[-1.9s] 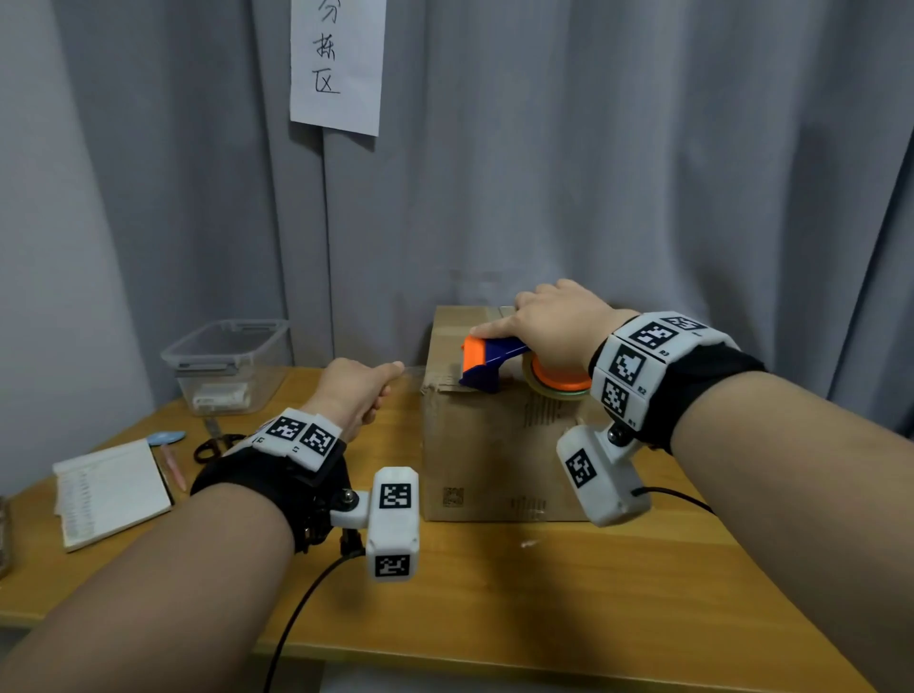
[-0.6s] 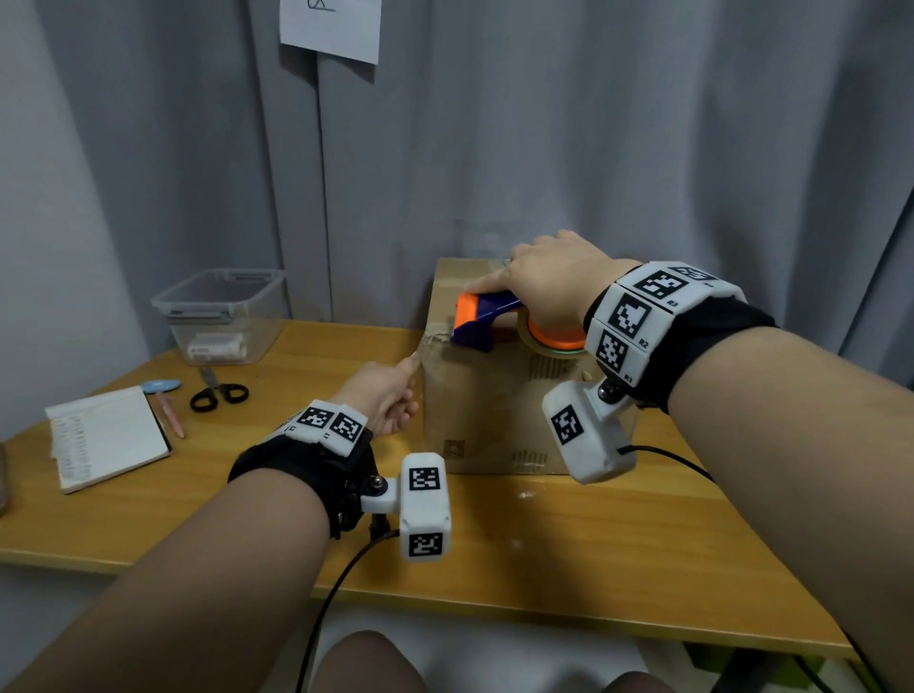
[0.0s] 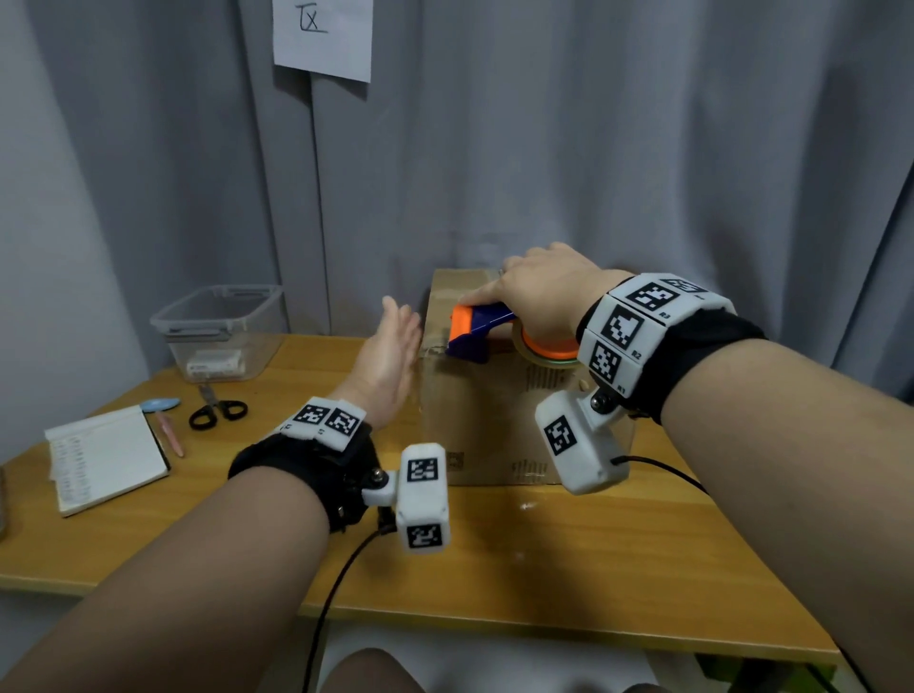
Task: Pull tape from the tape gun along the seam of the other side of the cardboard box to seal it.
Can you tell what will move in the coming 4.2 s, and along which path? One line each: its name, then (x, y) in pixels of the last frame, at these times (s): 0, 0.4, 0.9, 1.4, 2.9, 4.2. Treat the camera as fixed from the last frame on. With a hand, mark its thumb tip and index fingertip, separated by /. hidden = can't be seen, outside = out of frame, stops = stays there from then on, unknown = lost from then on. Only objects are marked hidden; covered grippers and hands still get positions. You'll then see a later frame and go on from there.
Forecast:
orange and blue tape gun: (504, 329) (505, 329) (514, 324) (515, 322) (515, 331) (578, 330)
left hand: (392, 297)/(411, 310) (403, 325)/(432, 334) (425, 355)/(441, 329) (443, 405)/(441, 329) (459, 360)/(450, 329) (508, 369)/(513, 325)
right hand: (496, 312)/(451, 289) (499, 313)/(447, 293) (499, 316)/(451, 288) (492, 320)/(454, 284) (526, 319)/(491, 305) (583, 306)/(522, 286)

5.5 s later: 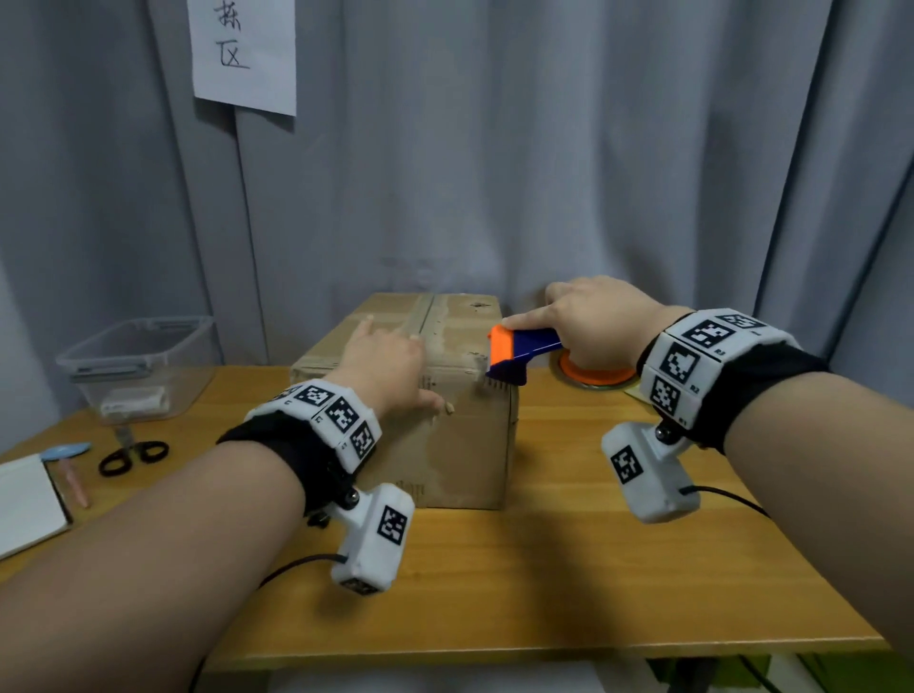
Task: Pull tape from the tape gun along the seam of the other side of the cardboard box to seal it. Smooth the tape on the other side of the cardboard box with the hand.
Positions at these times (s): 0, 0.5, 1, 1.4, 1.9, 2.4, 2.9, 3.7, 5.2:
orange and blue tape gun: (550, 351) (567, 346) (558, 360) (560, 362) (601, 366) (632, 368) (638, 390) (666, 493) (588, 456)
left hand: (449, 400)/(419, 351) (477, 393)/(463, 359) (488, 399)/(485, 349) (499, 392)/(488, 357) (499, 390)/(484, 360) (525, 396)/(512, 354) (528, 394)/(518, 357) (527, 398)/(511, 370) (517, 394)/(551, 352)
right hand: (551, 329)/(492, 307) (564, 323)/(504, 294) (555, 337)/(504, 309) (559, 344)/(507, 314) (612, 348)/(554, 313) (635, 357)/(584, 318) (640, 399)/(598, 345) (672, 478)/(653, 472) (573, 366)/(556, 322)

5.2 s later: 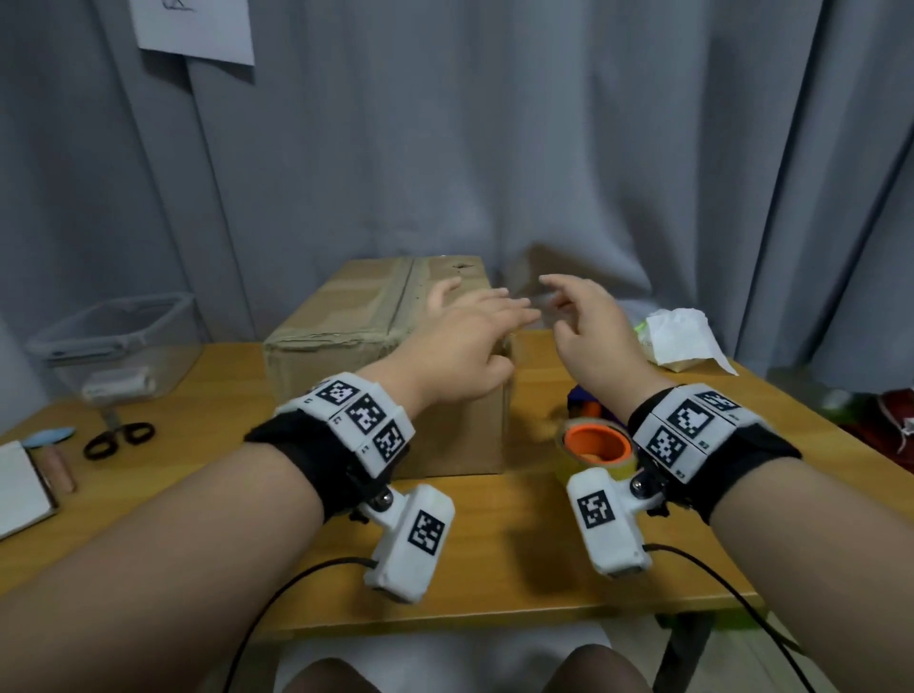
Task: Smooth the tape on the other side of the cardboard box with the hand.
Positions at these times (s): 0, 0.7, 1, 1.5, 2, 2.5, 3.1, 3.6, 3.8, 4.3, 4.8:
left hand: (501, 353)/(538, 307) (343, 359)/(341, 320) (332, 375)/(332, 323) (316, 366)/(328, 327) (316, 313)/(335, 312) (340, 334)/(355, 319) (335, 328)/(349, 311) (337, 340)/(346, 315) (331, 339)/(341, 317) (324, 328)/(335, 325) (418, 319)/(411, 331)
right hand: (562, 321)/(543, 275) (351, 357)/(345, 336) (348, 341)/(353, 345) (346, 335)/(344, 336) (338, 343)/(328, 335) (349, 326)/(358, 315) (346, 323)/(358, 301) (409, 332)/(413, 300) (332, 326)/(344, 287) (418, 343)/(424, 294) (460, 359)/(461, 310)

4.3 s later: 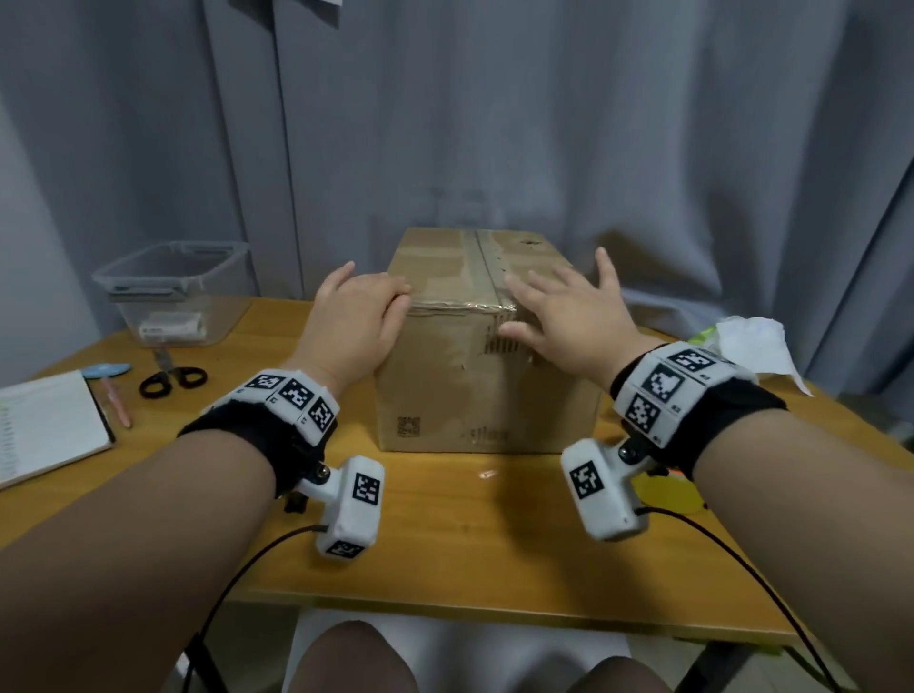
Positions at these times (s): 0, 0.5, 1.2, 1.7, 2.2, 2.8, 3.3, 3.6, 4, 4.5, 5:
left hand: (402, 293)/(410, 291) (503, 294)/(487, 307) (517, 315)/(505, 303) (550, 322)/(508, 309) (559, 321)/(510, 310) (565, 321)/(546, 303) (581, 325)/(570, 308) (580, 327)/(572, 305) (584, 327)/(574, 305) (582, 322)/(575, 303) (559, 320)/(548, 287)
right hand: (499, 320)/(506, 269) (540, 343)/(545, 290) (574, 330)/(561, 322) (589, 342)/(600, 320) (627, 354)/(652, 363) (608, 353)/(626, 297) (613, 364)/(605, 355) (591, 377)/(579, 365) (602, 388)/(572, 359) (628, 358)/(589, 311) (585, 346)/(583, 339)

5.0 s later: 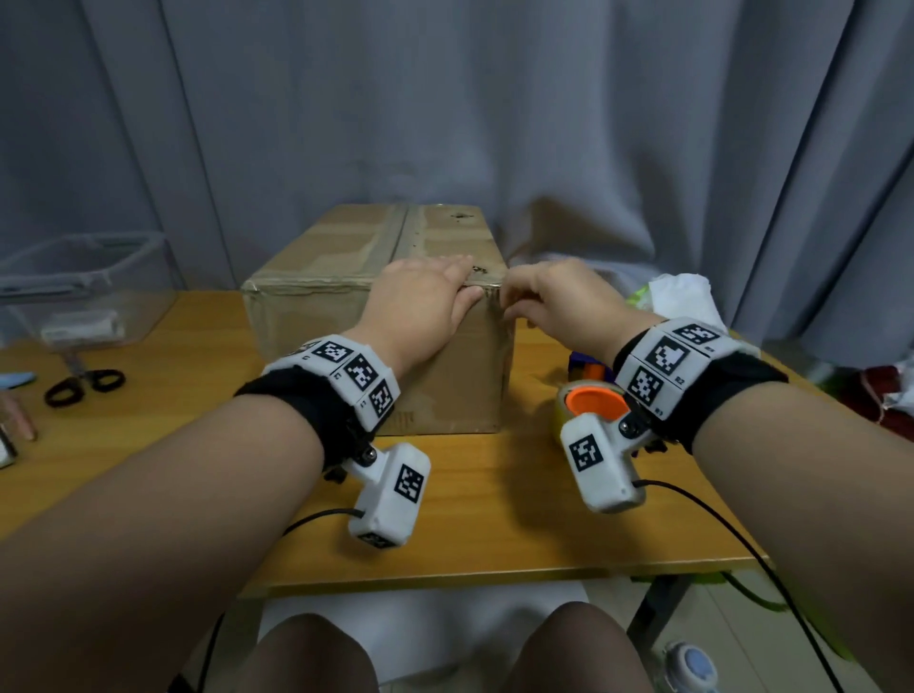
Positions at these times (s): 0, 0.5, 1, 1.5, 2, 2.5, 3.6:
brown cardboard box: (388, 316) (388, 316) (388, 316) (388, 316) (388, 316) (395, 320) (406, 332)
left hand: (479, 286)/(469, 255) (477, 286)/(470, 266) (479, 285)/(470, 266) (479, 284)/(472, 267) (483, 279)/(479, 269) (353, 283)/(354, 259) (439, 356)/(417, 292)
right hand: (507, 311)/(505, 304) (488, 338)/(513, 334) (486, 347)/(518, 361) (485, 374)/(510, 370) (474, 301)/(482, 255) (486, 283)/(477, 261) (572, 432)/(578, 350)

